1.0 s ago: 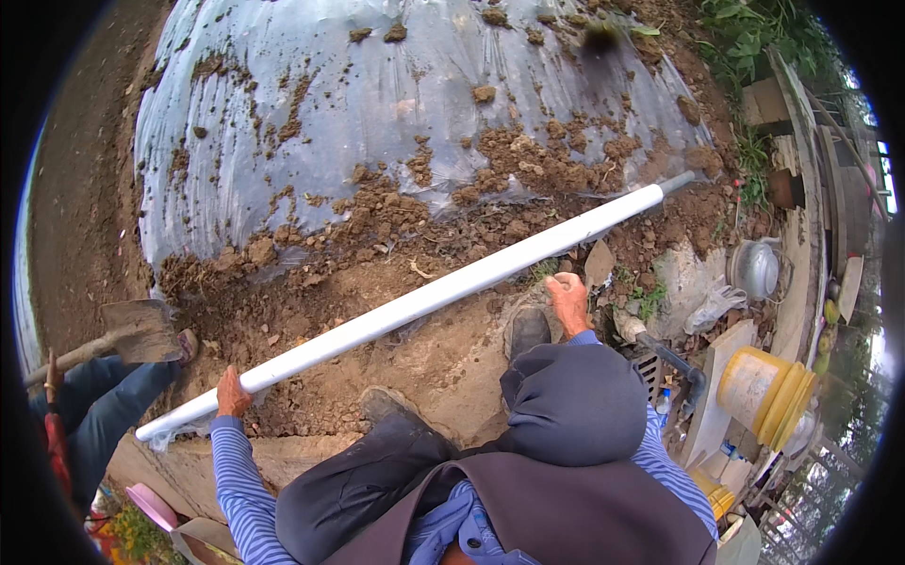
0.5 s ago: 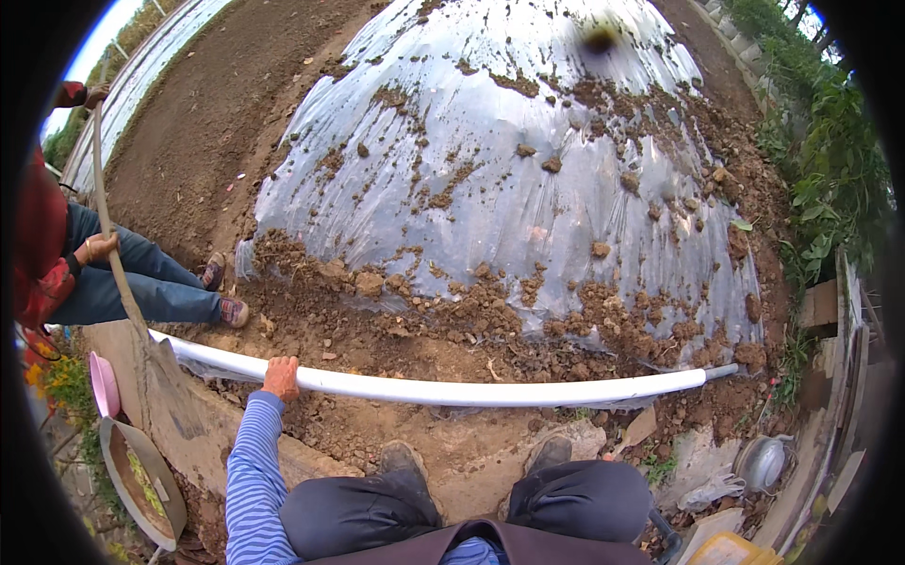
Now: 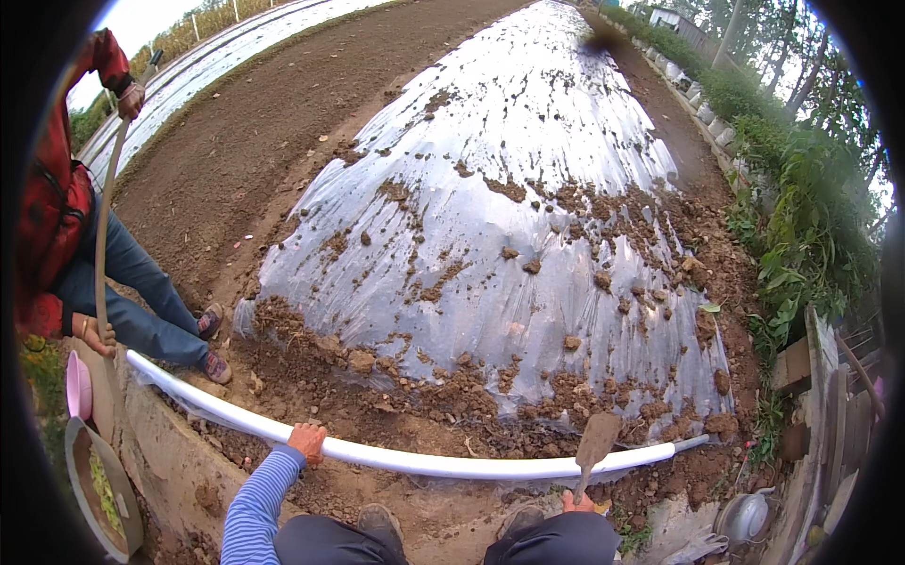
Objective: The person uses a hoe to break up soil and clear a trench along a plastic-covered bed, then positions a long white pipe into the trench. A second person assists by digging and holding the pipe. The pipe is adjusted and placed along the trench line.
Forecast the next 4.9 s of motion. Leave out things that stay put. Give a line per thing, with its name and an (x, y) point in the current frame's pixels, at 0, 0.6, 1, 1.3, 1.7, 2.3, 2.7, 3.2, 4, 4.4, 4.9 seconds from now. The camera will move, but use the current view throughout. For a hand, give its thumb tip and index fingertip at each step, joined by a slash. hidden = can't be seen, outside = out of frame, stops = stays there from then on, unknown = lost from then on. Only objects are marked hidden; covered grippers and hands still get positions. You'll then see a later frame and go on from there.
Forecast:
long white roll of plastic film: (379, 458) (384, 456) (383, 457) (356, 451) (366, 457) (379, 513) outside outside hidden hidden hidden
small flat-bladed hand trowel: (594, 449) (512, 417) (510, 428) (488, 457) (501, 464) (599, 506) (706, 543) (741, 513) (694, 441) (751, 529) hidden
left hand: (319, 452)/(318, 438) (392, 490)/(381, 474) (348, 443)/(358, 448) (337, 432)/(342, 436) (337, 438)/(342, 440) (358, 487)/(366, 490) (376, 562)/(388, 560) outside outside unknown
right hand: (563, 494)/(568, 496) (525, 458)/(528, 455) (527, 468)/(528, 454) (533, 480)/(523, 454) (548, 483)/(543, 463) (669, 534)/(662, 509) outside/(768, 542) unknown

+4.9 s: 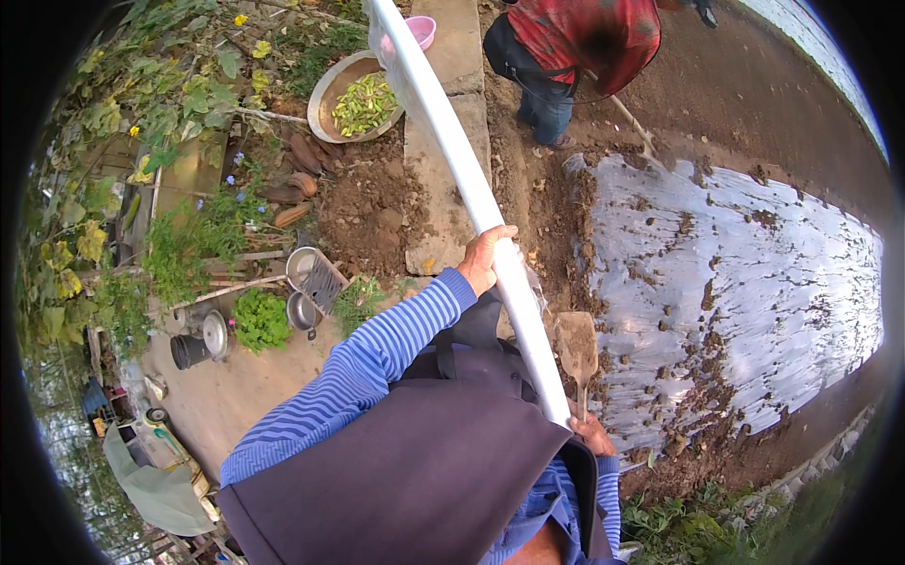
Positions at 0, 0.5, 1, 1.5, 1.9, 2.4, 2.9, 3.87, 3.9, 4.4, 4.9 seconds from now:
long white roll of plastic film: (509, 275) (533, 264) (521, 222) (508, 221) (511, 224) (508, 228) (510, 226) (512, 279) (510, 284) (491, 298) (443, 226)
small flat-bladed hand trowel: (578, 362) (579, 319) (582, 341) (581, 341) (578, 343) (573, 348) (578, 344) (570, 344) (567, 346) (551, 351) (505, 258)
left hand: (513, 230)/(510, 236) (538, 226)/(537, 237) (458, 148)/(495, 150) (461, 170)/(468, 174) (429, 172)/(438, 180) (426, 177)/(435, 187) (431, 184)/(438, 193) (524, 269)/(519, 275) (526, 274)/(520, 280) (503, 290)/(503, 294) (456, 218)/(459, 230)
right hand: (569, 418)/(561, 400) (563, 396)/(560, 371) (564, 432)/(567, 410) (568, 433)/(564, 418) (566, 425)/(562, 411) (568, 426)/(559, 414) (567, 424)/(565, 408) (557, 425)/(567, 396) (556, 424)/(565, 395) (541, 420)/(549, 394) (502, 329)/(507, 308)

